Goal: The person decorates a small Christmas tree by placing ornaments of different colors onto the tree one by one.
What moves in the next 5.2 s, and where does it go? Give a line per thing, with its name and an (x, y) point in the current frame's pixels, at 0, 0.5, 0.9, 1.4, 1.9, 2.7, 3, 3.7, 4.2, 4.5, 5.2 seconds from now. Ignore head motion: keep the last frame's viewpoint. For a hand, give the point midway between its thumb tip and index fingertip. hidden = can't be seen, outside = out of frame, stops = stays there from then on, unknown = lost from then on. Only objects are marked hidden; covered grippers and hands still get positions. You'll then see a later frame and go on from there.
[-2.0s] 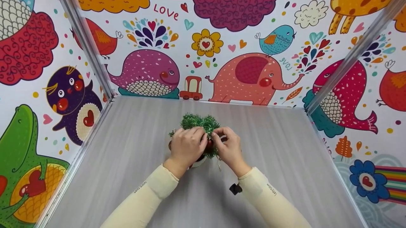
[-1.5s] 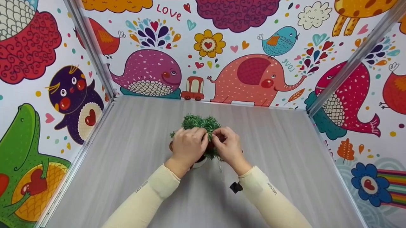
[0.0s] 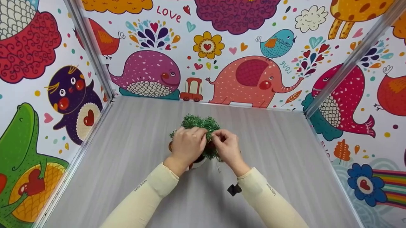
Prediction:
dark red ball ornament: (209, 146) (211, 145) (210, 145) (209, 149) (208, 149) (208, 149) (208, 149) (208, 149) (208, 149) (207, 150) (199, 153)
left hand: (206, 135) (205, 135) (205, 135) (206, 138) (197, 141) (197, 146) (197, 147) (197, 146) (197, 147) (196, 147) (189, 147)
right hand: (211, 139) (212, 139) (212, 138) (211, 146) (220, 147) (244, 160) (245, 157) (238, 153) stops

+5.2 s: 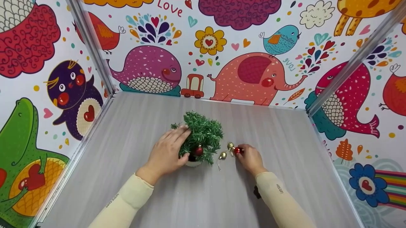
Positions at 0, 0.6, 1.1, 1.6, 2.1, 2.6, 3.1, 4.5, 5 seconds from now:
dark red ball ornament: (199, 151) (191, 152) (187, 152) (184, 151) stops
shiny red ball ornament: (238, 151) (238, 151) (238, 151) (238, 151) (237, 151) (238, 151) (237, 151) (226, 151) (214, 154)
left hand: (189, 144) (183, 143) (180, 141) stops
right hand: (238, 153) (238, 153) (238, 152) (238, 153) (238, 153) (238, 153) (238, 153) (225, 154) (213, 157)

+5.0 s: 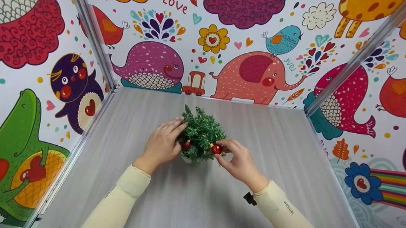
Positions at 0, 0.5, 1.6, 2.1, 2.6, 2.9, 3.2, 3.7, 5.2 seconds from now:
shiny red ball ornament: (217, 149) (212, 150) (214, 154) (210, 156) (203, 159) (203, 157) (203, 158) (206, 155) (204, 154)
left hand: (181, 135) (196, 142) (198, 148) (199, 148) (200, 147) (201, 148) (201, 148) (201, 146) (200, 143)
right hand: (216, 152) (211, 154) (212, 156) (209, 158) (205, 155) (204, 155) (207, 154) (211, 150) (212, 148)

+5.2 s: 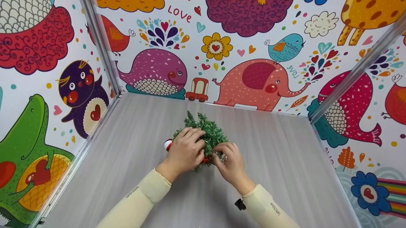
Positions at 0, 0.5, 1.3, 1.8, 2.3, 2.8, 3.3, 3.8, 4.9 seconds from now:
shiny red ball ornament: (206, 160) (204, 158) (204, 158) (204, 158) (202, 158) (200, 158) (194, 159) (190, 158) (186, 158)
left hand: (202, 149) (203, 150) (200, 149) (199, 149) (198, 148) (195, 147) (190, 145) (187, 141) (184, 141)
right hand: (214, 154) (234, 157) (230, 161) (228, 161) stops

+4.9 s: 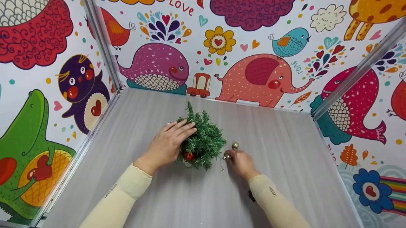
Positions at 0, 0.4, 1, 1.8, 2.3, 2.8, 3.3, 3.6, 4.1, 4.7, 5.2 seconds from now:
gold ball ornament: (226, 156) (226, 157) (233, 153) (224, 154) (218, 155) (214, 156) (215, 158) (214, 165) hidden hidden hidden
right hand: (226, 158) (227, 159) (232, 155) (223, 156) (217, 157) (214, 158) (214, 161) (213, 168) (211, 167) (205, 166) (206, 168)

